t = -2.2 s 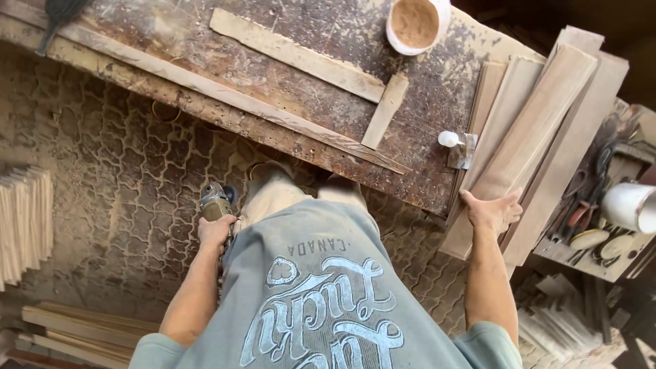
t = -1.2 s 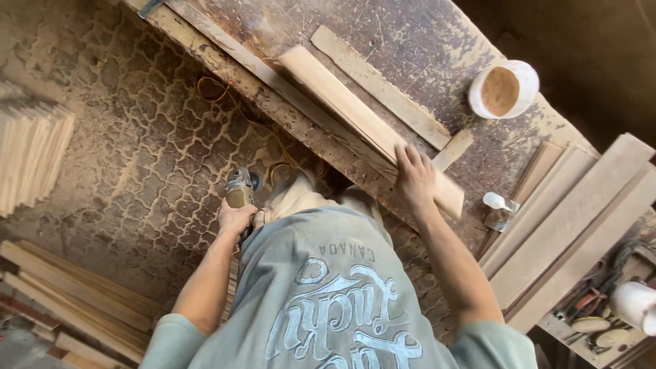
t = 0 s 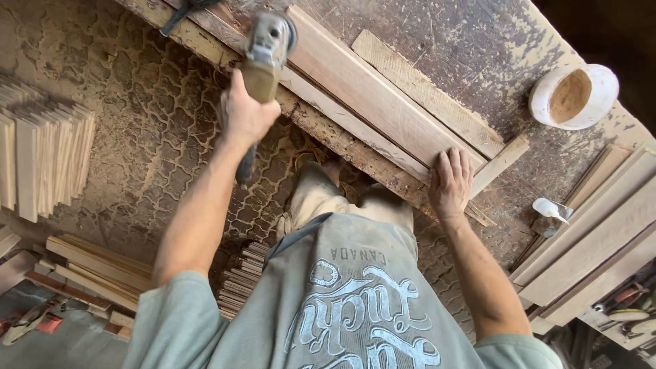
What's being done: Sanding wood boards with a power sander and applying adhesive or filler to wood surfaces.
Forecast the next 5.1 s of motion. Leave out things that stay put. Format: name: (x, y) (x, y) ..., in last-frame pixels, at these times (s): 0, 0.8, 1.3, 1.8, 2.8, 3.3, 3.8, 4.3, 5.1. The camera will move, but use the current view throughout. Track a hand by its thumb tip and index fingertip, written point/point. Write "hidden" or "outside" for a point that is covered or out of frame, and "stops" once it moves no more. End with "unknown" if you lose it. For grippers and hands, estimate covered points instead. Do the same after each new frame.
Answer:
angle grinder sander with olive body and silver head: (263, 64) (394, 152) (252, 48) (358, 126) (330, 99) (270, 63) (343, 111) (417, 174) (289, 95)
left hand: (268, 105)/(248, 77) (375, 184)/(367, 154) (264, 94)/(235, 58) (350, 162)/(331, 128) (323, 139)/(305, 104) (270, 104)/(249, 73) (331, 152)/(317, 117) (389, 201)/(385, 172) (290, 141)/(269, 104)
right hand: (432, 166)/(440, 150) (439, 179)/(481, 170) (436, 176)/(484, 172) (426, 173)/(476, 164) (443, 175)/(488, 166) (449, 176)/(492, 168) (450, 174)/(493, 165) (458, 160)/(508, 160) (459, 162)/(520, 158)

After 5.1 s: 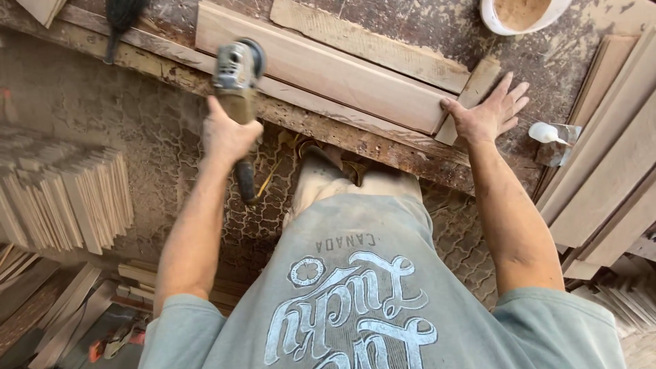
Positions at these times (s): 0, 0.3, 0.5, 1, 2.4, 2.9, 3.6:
angle grinder sander with olive body and silver head: (236, 84) (356, 119) (413, 142) (233, 83) (209, 72) (306, 110) (329, 107)
left hand: (250, 129)/(221, 100) (345, 159)/(328, 130) (384, 176)/(378, 146) (243, 125)/(217, 99) (227, 114)/(196, 88) (294, 150)/(276, 124) (326, 151)/(302, 118)
right hand: (441, 103)/(512, 77) (445, 96)/(519, 66) (443, 98)/(514, 64) (443, 98)/(512, 70) (451, 94)/(523, 64) (451, 97)/(523, 66) (446, 94)/(520, 55)

